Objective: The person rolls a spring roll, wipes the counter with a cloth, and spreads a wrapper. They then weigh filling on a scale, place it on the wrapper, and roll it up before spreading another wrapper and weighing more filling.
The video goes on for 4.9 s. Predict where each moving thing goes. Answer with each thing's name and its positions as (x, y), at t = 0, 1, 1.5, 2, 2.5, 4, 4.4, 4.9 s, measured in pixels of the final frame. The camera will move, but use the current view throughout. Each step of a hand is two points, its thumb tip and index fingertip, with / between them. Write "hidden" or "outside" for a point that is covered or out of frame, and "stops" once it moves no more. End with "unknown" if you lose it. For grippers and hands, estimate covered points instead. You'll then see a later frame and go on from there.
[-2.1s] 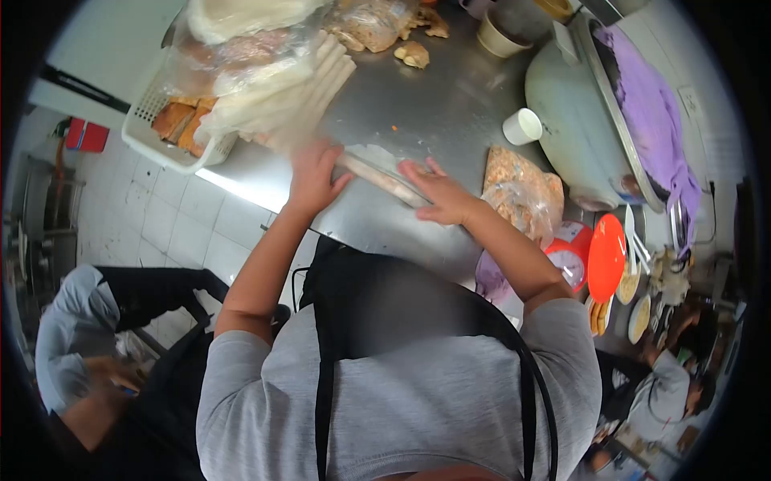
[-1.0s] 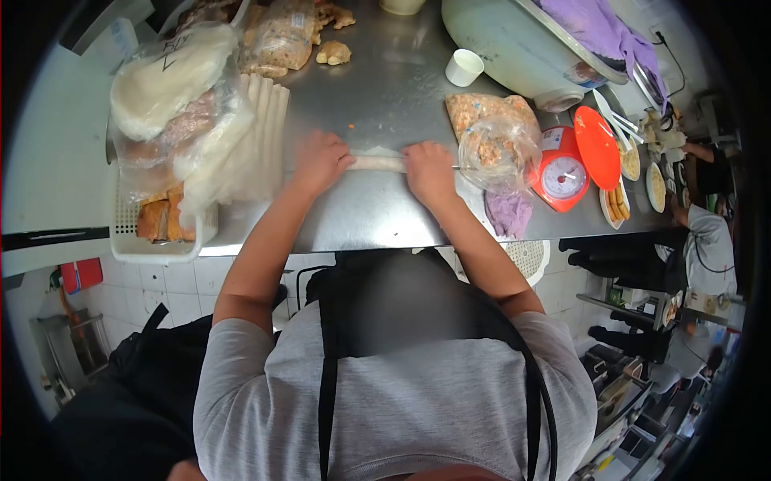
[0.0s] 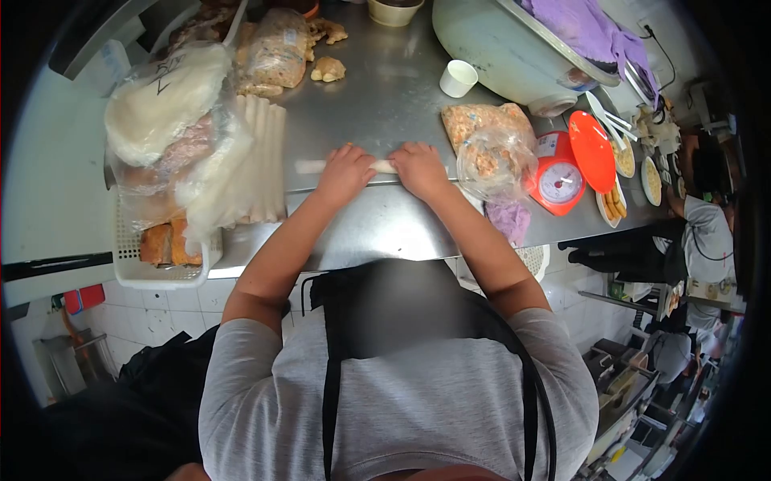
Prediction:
long white spring roll: (365, 166) (386, 193) (412, 116) (427, 139) (433, 123) (422, 125) (423, 147) (429, 127)
left hand: (371, 174)/(372, 162) (383, 207)/(382, 189) (445, 127)/(441, 111) (447, 148)/(448, 139) (432, 126)/(433, 109) (441, 132)/(437, 115) (459, 150)/(464, 126) (446, 129)/(442, 116)
right hand: (394, 167)/(392, 157) (436, 186)/(432, 168) (432, 132)/(443, 93) (458, 147)/(444, 126) (440, 123)/(448, 123) (438, 156)/(434, 118) (420, 195)/(396, 177) (452, 133)/(455, 123)

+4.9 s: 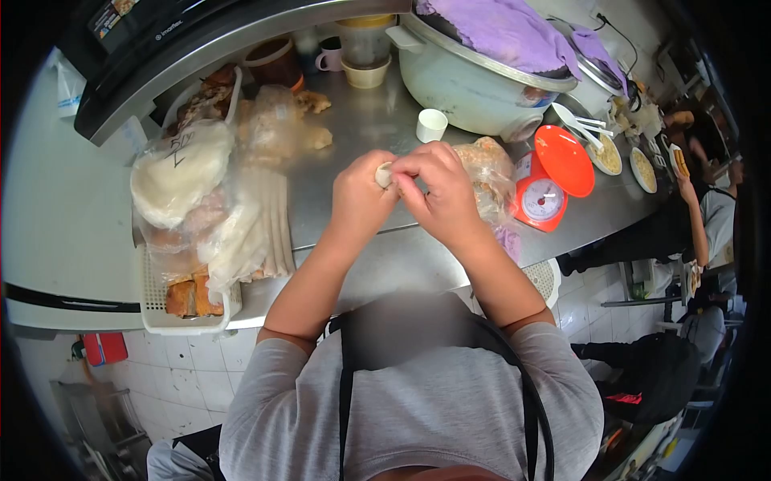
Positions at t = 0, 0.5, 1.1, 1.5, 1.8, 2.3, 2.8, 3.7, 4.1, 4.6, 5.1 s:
long white spring roll: (384, 177) (386, 181) (363, 174) (420, 189) (393, 180) (389, 176) (385, 177) (382, 175) (381, 179) (384, 171) (375, 169)
left hand: (401, 175)/(396, 166) (403, 181)/(396, 175) (280, 123)/(295, 129) (332, 216)/(412, 196) (411, 196)/(412, 186) (409, 180)/(400, 163) (400, 179)/(393, 168) (386, 175)/(383, 160) (391, 181)/(387, 169) (392, 177)/(384, 162) (383, 173)/(377, 161)
right hand: (400, 177)/(399, 170) (396, 188)/(395, 176) (410, 218)/(409, 203) (457, 142)/(446, 117) (420, 185)/(410, 152) (405, 192)/(400, 166) (397, 173)/(397, 166) (384, 174)/(384, 166) (394, 184)/(387, 171) (390, 176)/(393, 170) (381, 169)/(382, 162)

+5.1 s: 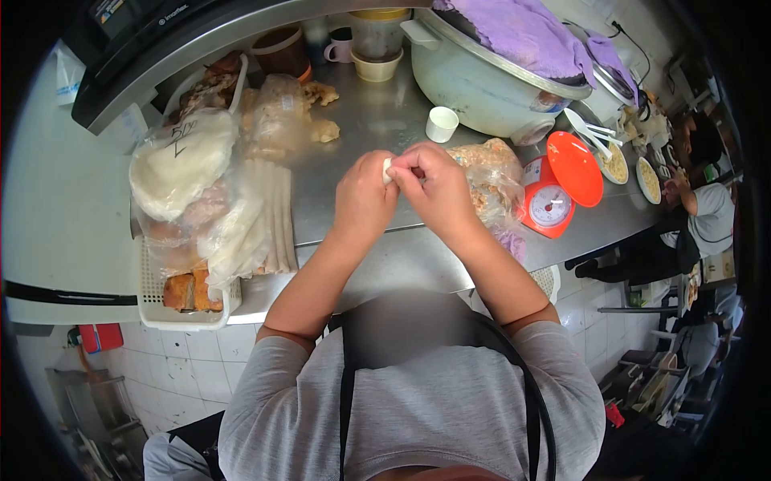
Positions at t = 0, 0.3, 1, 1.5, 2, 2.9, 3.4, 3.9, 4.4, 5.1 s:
long white spring roll: (388, 171) (380, 174) (396, 184) (393, 182) (392, 187) (392, 198) (381, 199) (332, 212) (293, 205) (288, 191)
plump bag of filling: (279, 111) (279, 111) (279, 111) (279, 111) (279, 111) (279, 111) (279, 111) (279, 111) (279, 111) (267, 96)
left hand: (395, 174)/(390, 162) (398, 176)/(393, 166) (423, 191)/(425, 176) (414, 182)/(405, 172) (414, 188)/(407, 183) (415, 193)/(417, 192) (336, 142)/(363, 135) (332, 226)/(335, 226) (311, 248)/(302, 233) (311, 218)/(304, 202)
right hand: (395, 171)/(396, 164) (405, 182)/(393, 171) (399, 223)/(381, 194) (407, 186)/(411, 177) (391, 210)/(401, 185) (395, 235)/(399, 194) (378, 205)/(373, 190) (329, 184)/(330, 186) (297, 210)/(301, 210) (279, 132)/(262, 120)

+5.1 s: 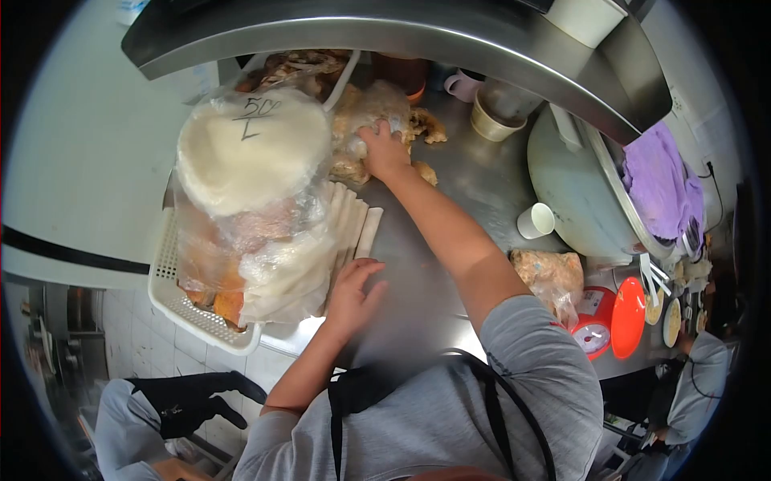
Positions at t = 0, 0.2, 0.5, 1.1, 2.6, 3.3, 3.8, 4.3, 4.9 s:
plump bag of filling: (378, 114) (385, 113) (487, 135) (480, 148) stops
flat bag of filling: (347, 154) (347, 154) (347, 154) (347, 154) (347, 154) (347, 154) (347, 154) (347, 154) (354, 129)
small ginger knob: (425, 173) (425, 173) (425, 173) (425, 162) (444, 163) (450, 101) stops
large branched ginger root: (426, 125) (426, 125) (426, 125) (426, 125) (426, 125) (426, 125) (415, 115) (441, 96) (434, 106)
left hand: (383, 286)/(382, 266) (384, 278)/(386, 263) (378, 278)/(379, 265) (383, 297)/(386, 283) (381, 297)/(386, 282) (377, 295)/(381, 280) (381, 300)/(386, 285) (378, 299)/(382, 288) (383, 303)/(390, 288)
right hand: (373, 157)/(358, 134) (395, 125)/(394, 101) (517, 146)/(525, 136) (415, 189)/(419, 161) (437, 173)/(439, 150) (483, 141)/(495, 128) (406, 130)/(404, 108) (420, 109)/(430, 82) (344, 125)/(350, 119)

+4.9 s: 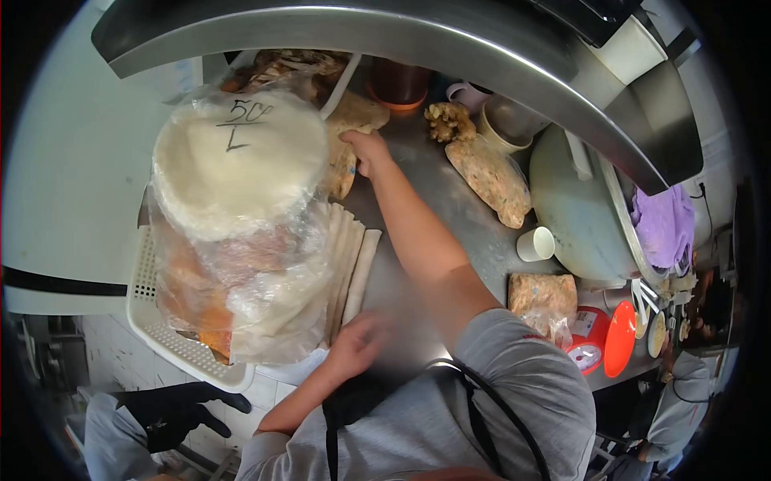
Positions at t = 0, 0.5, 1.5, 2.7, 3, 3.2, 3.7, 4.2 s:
flat bag of filling: (349, 138) (470, 140) (492, 151) stops
small purple cloth: hidden hidden (518, 378) (435, 208) (351, 154) (366, 125) (423, 235) (457, 353)
left hand: (385, 337)/(392, 322) (372, 335)/(377, 321) (441, 366)/(448, 353) (288, 354)/(285, 353) (292, 357)/(286, 347) (295, 358)/(291, 349) (292, 355)/(288, 355) (283, 353)/(281, 345)
right hand: (341, 135)/(347, 128) (481, 120)/(477, 102) (535, 387)/(540, 377) (448, 223)/(437, 207) (321, 180)/(314, 160) (349, 137)/(345, 121) (416, 256)/(409, 239) (452, 375)/(452, 364)

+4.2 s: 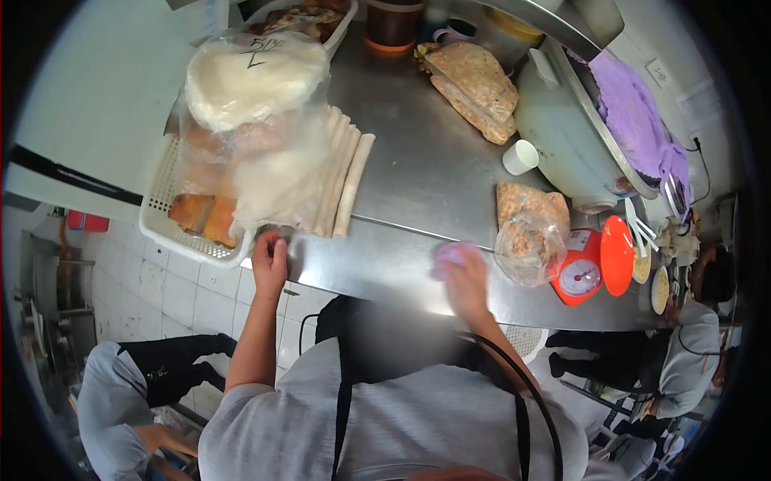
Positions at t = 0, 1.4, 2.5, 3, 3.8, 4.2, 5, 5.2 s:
long white spring roll: (352, 184) (349, 182) (339, 56) stops
small purple cloth: (451, 259) (500, 275) stops
bunch of thin white wrappers: (279, 189) (232, 193) (210, 231) (352, 203) (413, 118) (306, 79) (282, 82) (282, 82)
single round white wrapper: hidden hidden hidden hidden (511, 221) (513, 222) (465, 203) (426, 236)
left hand: (281, 240)/(280, 234) (182, 172)/(179, 161) (163, 235)/(157, 226) (347, 149)/(340, 137) (399, 52)/(397, 48) (316, 90)/(289, 48) (399, 174)/(408, 166) (361, 244)/(376, 242)
right hand: (445, 276)/(444, 262) (342, 175)/(358, 167) (332, 70)/(336, 74) (376, 270)/(370, 163) (549, 193)/(541, 186) (529, 186)/(523, 176) (502, 230)/(506, 230) (450, 284)/(453, 281)

